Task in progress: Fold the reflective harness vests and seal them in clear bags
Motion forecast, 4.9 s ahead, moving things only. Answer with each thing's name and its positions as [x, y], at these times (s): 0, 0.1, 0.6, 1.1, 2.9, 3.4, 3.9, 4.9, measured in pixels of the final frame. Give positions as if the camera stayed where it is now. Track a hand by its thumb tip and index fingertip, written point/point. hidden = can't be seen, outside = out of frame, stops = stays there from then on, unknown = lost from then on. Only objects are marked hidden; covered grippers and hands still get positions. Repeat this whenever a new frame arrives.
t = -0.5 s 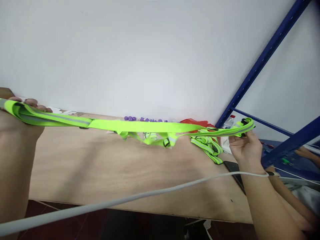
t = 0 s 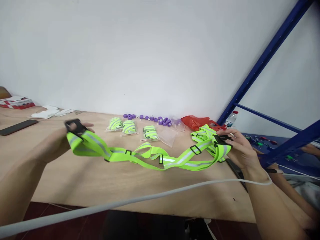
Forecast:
neon reflective harness vest: [150, 156] [153, 159] [161, 164] [158, 168] [150, 175] [150, 167] [150, 167] [144, 164]
left hand: [81, 120]/[92, 127] [100, 145]/[105, 144] [158, 157]/[163, 140] [151, 155]/[149, 155] [148, 154]/[149, 154] [144, 134]/[142, 139] [148, 154]/[147, 144] [136, 133]/[137, 130]
right hand: [225, 140]/[227, 133] [221, 142]/[222, 135] [198, 147]/[202, 140] [180, 187]/[174, 188] [159, 166]/[162, 163] [164, 151]/[168, 145] [176, 142]/[174, 142] [166, 152]/[164, 151]

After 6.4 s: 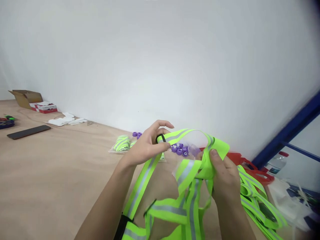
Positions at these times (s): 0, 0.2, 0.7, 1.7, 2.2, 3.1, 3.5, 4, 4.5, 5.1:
neon reflective harness vest: [178, 187] [183, 190] [175, 195] [178, 204] [182, 208] [183, 210] [183, 210] [182, 210] [184, 213] [184, 215]
left hand: [173, 144]/[173, 128] [191, 159]/[187, 133] [189, 154]/[187, 144] [193, 143]/[188, 146] [199, 151]/[193, 153] [201, 150]/[197, 150] [201, 150]/[197, 151] [204, 152]/[201, 154] [200, 164]/[194, 158] [193, 154]/[187, 157]
right hand: [211, 149]/[198, 152] [210, 147]/[200, 150] [200, 147]/[194, 159] [194, 153]/[195, 153] [197, 155]/[193, 150] [200, 154]/[197, 150] [200, 154]/[198, 151] [201, 156]/[200, 158] [206, 157]/[208, 157] [199, 157]/[197, 158]

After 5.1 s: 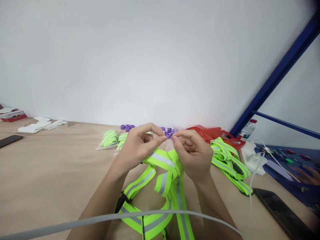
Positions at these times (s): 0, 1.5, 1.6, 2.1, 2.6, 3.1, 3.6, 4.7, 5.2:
neon reflective harness vest: [160, 190] [139, 190] [138, 191] [133, 209] [124, 206] [130, 222] [135, 218] outside outside
left hand: [167, 136]/[163, 140] [137, 117]/[136, 120] [135, 117]/[134, 119] [100, 103]/[98, 107] [64, 72]/[51, 81] [75, 98]/[74, 105] [90, 123]/[95, 129] [113, 152]/[111, 159] [104, 174]/[105, 181]
right hand: [173, 138]/[172, 139] [143, 174]/[138, 160] [144, 173]/[140, 158] [164, 170]/[161, 148] [191, 167]/[191, 149] [192, 189]/[190, 154] [200, 174]/[206, 141] outside/[170, 233] [164, 218]/[165, 218]

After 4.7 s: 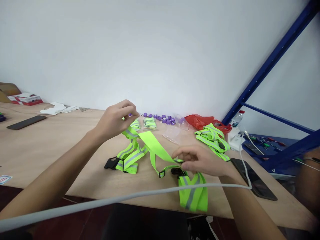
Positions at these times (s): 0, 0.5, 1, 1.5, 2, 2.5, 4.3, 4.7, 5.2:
neon reflective harness vest: [154, 159] [150, 172] [155, 171] [160, 170] [158, 168] [152, 171] [155, 150] [152, 148] [155, 151]
left hand: [137, 115]/[136, 119] [138, 119]/[136, 126] [158, 136]/[156, 140] [168, 133]/[161, 135] [143, 146]/[148, 144] [127, 159]/[127, 159] [126, 118]/[129, 122] [114, 121]/[119, 116] [121, 112]/[129, 118]
right hand: [176, 168]/[170, 161] [165, 164]/[165, 167] [176, 158]/[175, 158] [181, 159]/[184, 159] [194, 151]/[196, 149] [194, 151]/[194, 141] [220, 148]/[205, 137] [203, 147]/[199, 137] [203, 152]/[197, 145]

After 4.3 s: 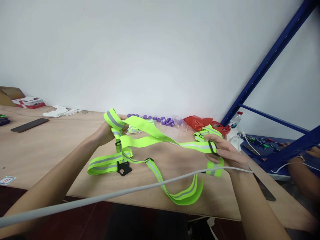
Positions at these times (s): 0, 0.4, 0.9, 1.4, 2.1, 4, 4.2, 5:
neon reflective harness vest: [153, 150] [150, 149] [153, 152] [154, 155] [155, 149] [176, 161] [157, 142] [146, 133]
left hand: [125, 120]/[128, 124] [114, 123]/[118, 118] [120, 114]/[128, 120] [127, 127]/[130, 120] [116, 131]/[125, 122] [145, 154]/[146, 153] [117, 106]/[115, 98] [93, 96]/[91, 89]
right hand: [215, 148]/[201, 137] [200, 147]/[196, 138] [199, 152]/[195, 145] [203, 156]/[198, 150] [202, 153]/[201, 153] [220, 138]/[224, 139] [217, 145]/[211, 142] [209, 133]/[215, 135]

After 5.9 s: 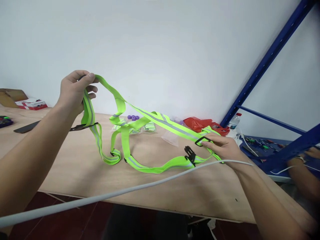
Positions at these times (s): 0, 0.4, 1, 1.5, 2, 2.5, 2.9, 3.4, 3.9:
neon reflective harness vest: [142, 130] [139, 131] [142, 132] [146, 135] [146, 142] [156, 154] [154, 156] [155, 159] [156, 158]
left hand: [97, 76]/[91, 78] [103, 78]/[95, 79] [93, 75]/[87, 76] [92, 76]/[89, 81] [93, 84]/[94, 94] [130, 125]/[128, 125] [130, 134]/[129, 130] [138, 149]/[136, 146] [136, 149]/[136, 150]
right hand: [200, 142]/[198, 142] [192, 137]/[190, 137] [195, 142]/[190, 132] [237, 122]/[222, 123] [247, 118]/[236, 128] [190, 146]/[193, 149] [186, 153]/[185, 153] [146, 140]/[142, 138] [148, 151]/[146, 149]

